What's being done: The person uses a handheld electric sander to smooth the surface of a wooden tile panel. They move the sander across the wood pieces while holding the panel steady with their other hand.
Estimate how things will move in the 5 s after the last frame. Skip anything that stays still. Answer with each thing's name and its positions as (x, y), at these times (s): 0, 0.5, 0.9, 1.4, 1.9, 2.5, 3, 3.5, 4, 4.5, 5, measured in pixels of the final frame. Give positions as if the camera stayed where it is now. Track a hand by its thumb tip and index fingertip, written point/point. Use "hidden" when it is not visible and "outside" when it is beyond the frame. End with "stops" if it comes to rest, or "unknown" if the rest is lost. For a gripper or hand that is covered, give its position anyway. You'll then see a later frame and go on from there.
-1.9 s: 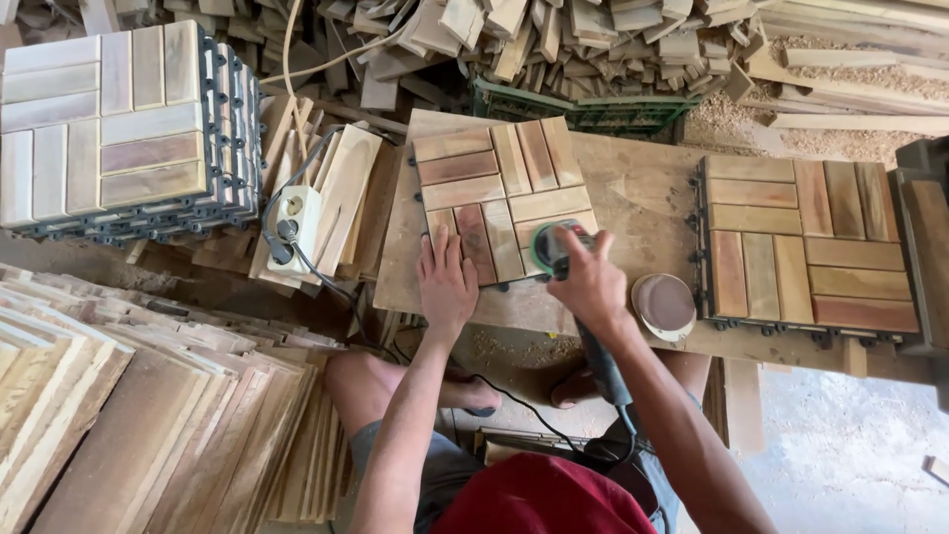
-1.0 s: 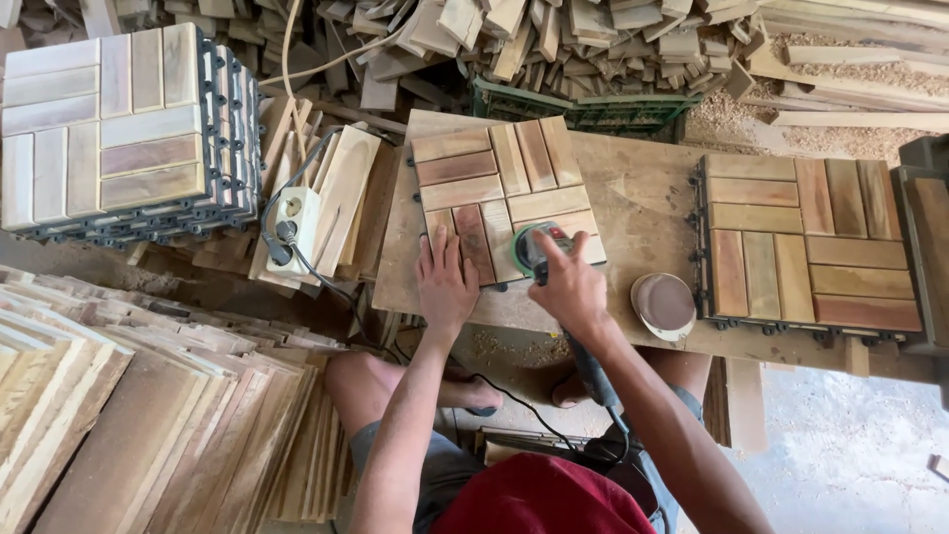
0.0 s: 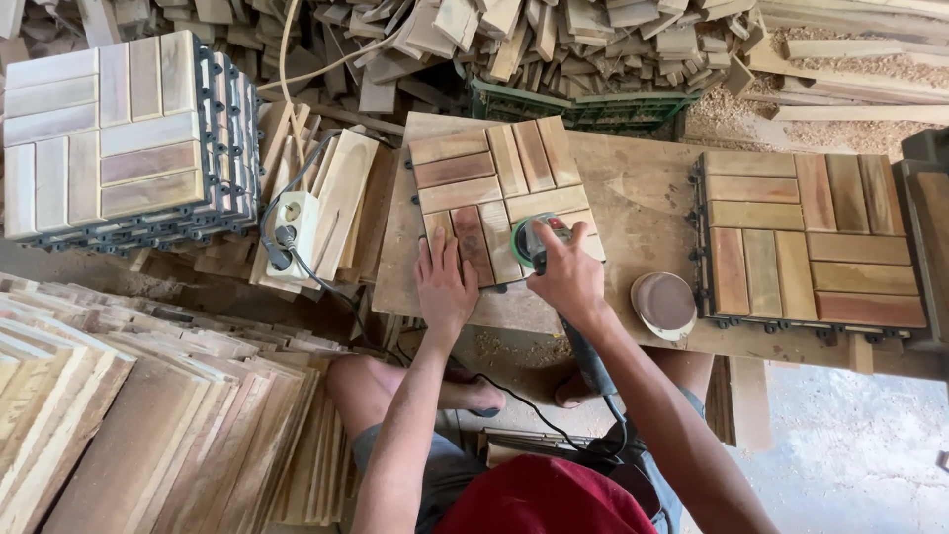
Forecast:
handheld electric sander with green pad: (558, 288) (603, 276) (560, 279) (602, 268) (561, 272) (580, 255) (552, 245) (572, 229) (559, 236) (626, 225) (647, 228)
left hand: (465, 263)/(456, 240) (467, 264)/(455, 241) (465, 263)/(455, 241) (467, 264)/(455, 241) (466, 264)/(456, 241) (466, 262)/(456, 241) (465, 260)/(455, 239) (465, 260)/(454, 237) (464, 260)/(455, 238) (463, 262)/(454, 241) (481, 208)/(448, 183)
right hand: (538, 280)/(536, 227) (586, 261)/(595, 209) (539, 269)/(537, 216) (585, 253)/(593, 202) (542, 261)/(541, 209) (562, 241)/(567, 192) (538, 235)/(535, 184) (555, 220)/(561, 170) (538, 227)/(536, 178) (604, 207)/(612, 161) (630, 218)/(644, 170)

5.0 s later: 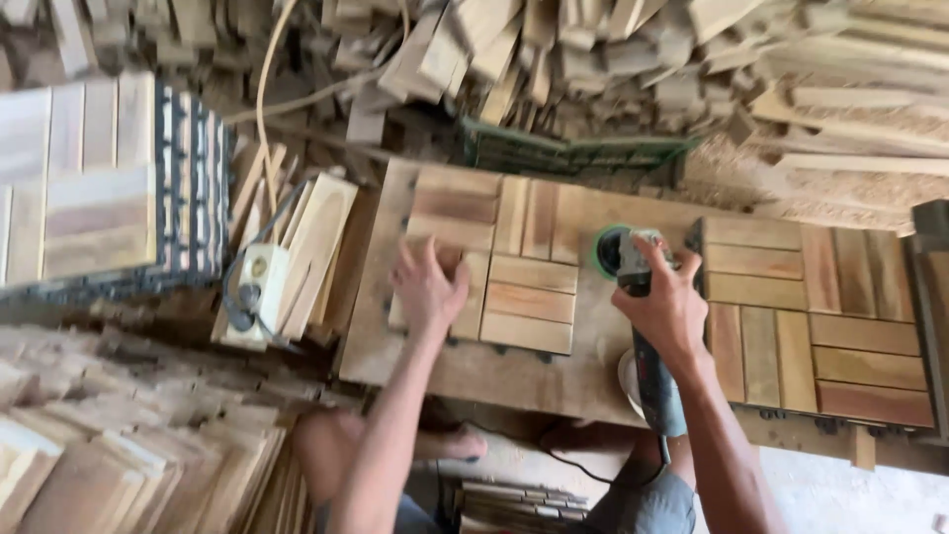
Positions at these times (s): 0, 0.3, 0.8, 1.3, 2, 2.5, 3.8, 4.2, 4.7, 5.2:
handheld electric sander with green pad: (641, 307) (602, 338) (598, 353) (587, 364) (593, 400) (608, 392) (581, 398) (596, 390) (579, 391) (595, 384)
wooden slat tile panel: (491, 255) (488, 250) (491, 246) (494, 250) (494, 291) (495, 296) (495, 272) stops
left hand: (464, 267)/(429, 238) (455, 230)/(455, 197) (462, 200)/(436, 174) (464, 205)/(436, 178) (476, 292)/(458, 254) (475, 347)/(456, 304) (474, 319)/(454, 280) stops
right hand: (623, 295)/(640, 243) (581, 339)/(590, 282) (583, 349)/(583, 293) (569, 359)/(568, 299) (573, 392)/(575, 335) (587, 384)/(595, 327) (562, 388)/(562, 330) (579, 378)/(581, 321) (560, 380)/(559, 322) (576, 374)/(580, 317)

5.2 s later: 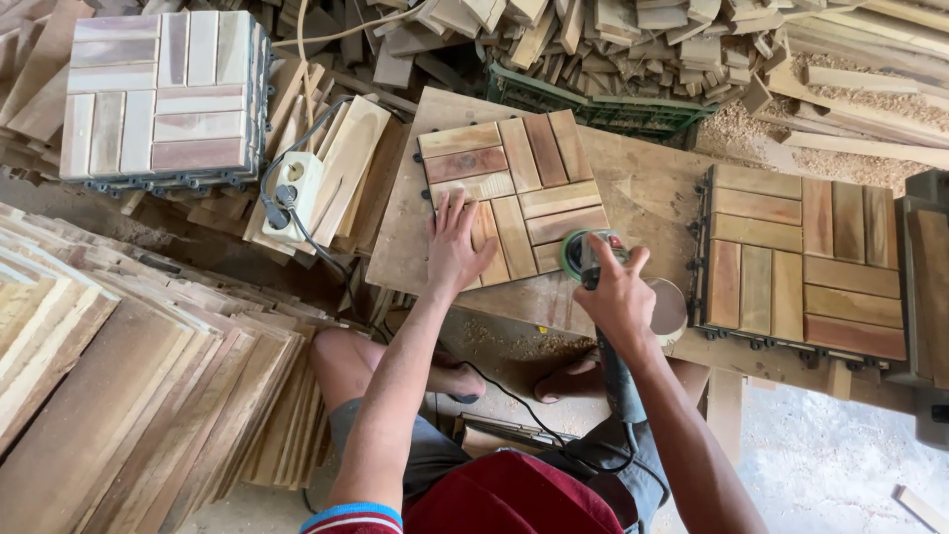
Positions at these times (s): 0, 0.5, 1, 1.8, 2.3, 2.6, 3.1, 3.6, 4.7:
handheld electric sander with green pad: (602, 303) (584, 305) (621, 298) (592, 299) (624, 290) (611, 295) (623, 292) stops
right hand: (586, 293)/(594, 240) (565, 297)/(569, 241) (604, 288)/(616, 234) (573, 286)/(582, 232) (610, 279)/(626, 227) (593, 283)/(607, 227) (606, 281)/(622, 226) stops

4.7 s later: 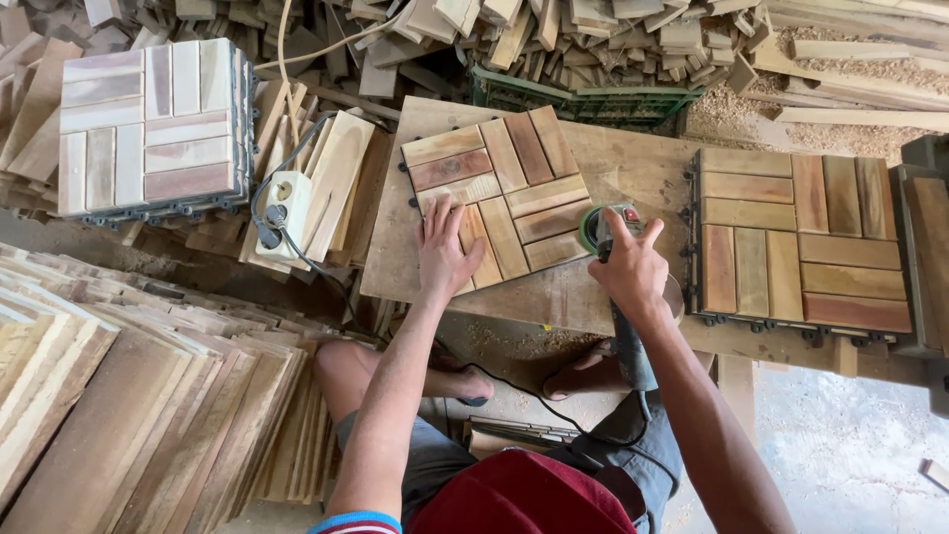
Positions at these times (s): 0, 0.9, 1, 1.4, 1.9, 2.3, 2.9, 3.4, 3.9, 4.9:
handheld electric sander with green pad: (615, 279) (577, 292) (570, 294) (553, 300) (578, 294) (599, 287) (578, 291) (590, 289) (603, 285) (577, 291)
left hand: (483, 245)/(464, 209) (467, 237)/(439, 211) (463, 237)/(434, 213) stops
right hand: (599, 267)/(608, 214) (560, 282)/(560, 230) (551, 285)/(550, 232) (535, 293)/(528, 239) (560, 286)/(560, 232) (581, 277)/(587, 224) (560, 282)/(563, 228) (572, 280)/(575, 225) (585, 276)/(591, 222) (559, 282)/(557, 231)

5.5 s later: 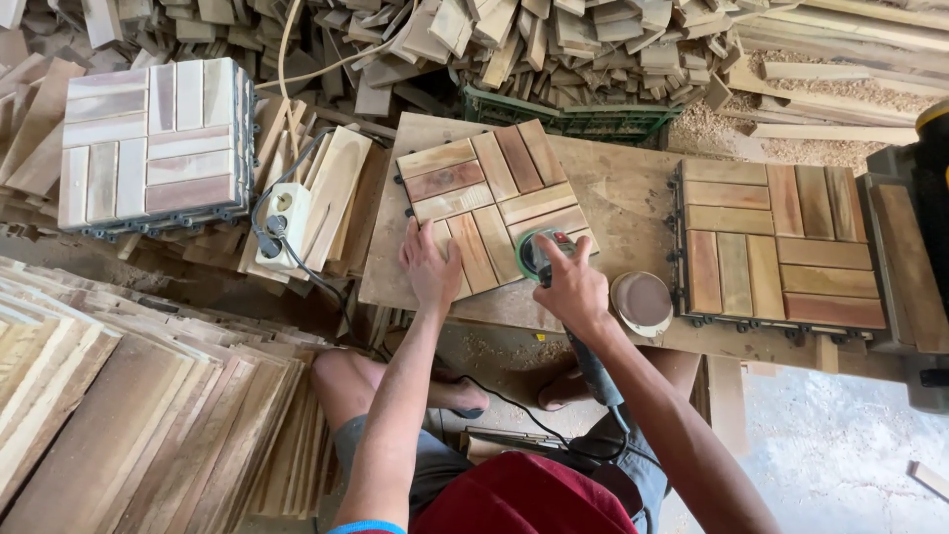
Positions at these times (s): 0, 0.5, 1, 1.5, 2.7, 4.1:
handheld electric sander with green pad: (564, 297) (603, 279) (563, 289) (579, 289) (581, 279) (585, 279)
right hand: (544, 291)/(540, 240) (585, 269)/(593, 218) (546, 280)/(545, 230) (561, 280)/(562, 231) (561, 271)/(563, 217) (568, 271)/(571, 218)

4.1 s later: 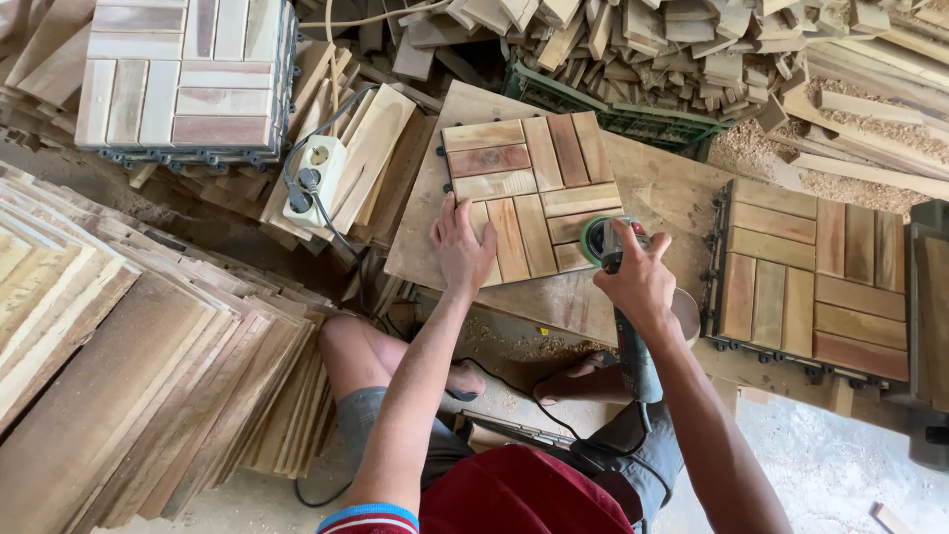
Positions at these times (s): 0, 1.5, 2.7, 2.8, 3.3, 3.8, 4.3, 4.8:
handheld electric sander with green pad: (621, 288) (591, 290) (629, 284) (624, 284) (583, 296) (635, 288) (627, 289) (622, 288)
right hand: (604, 276)/(618, 223) (574, 279)/(580, 225) (613, 270)/(631, 220) (608, 271)/(626, 220) (567, 288)/(569, 233) (620, 275)/(636, 224) (612, 276)/(627, 224) (607, 275)/(621, 224)

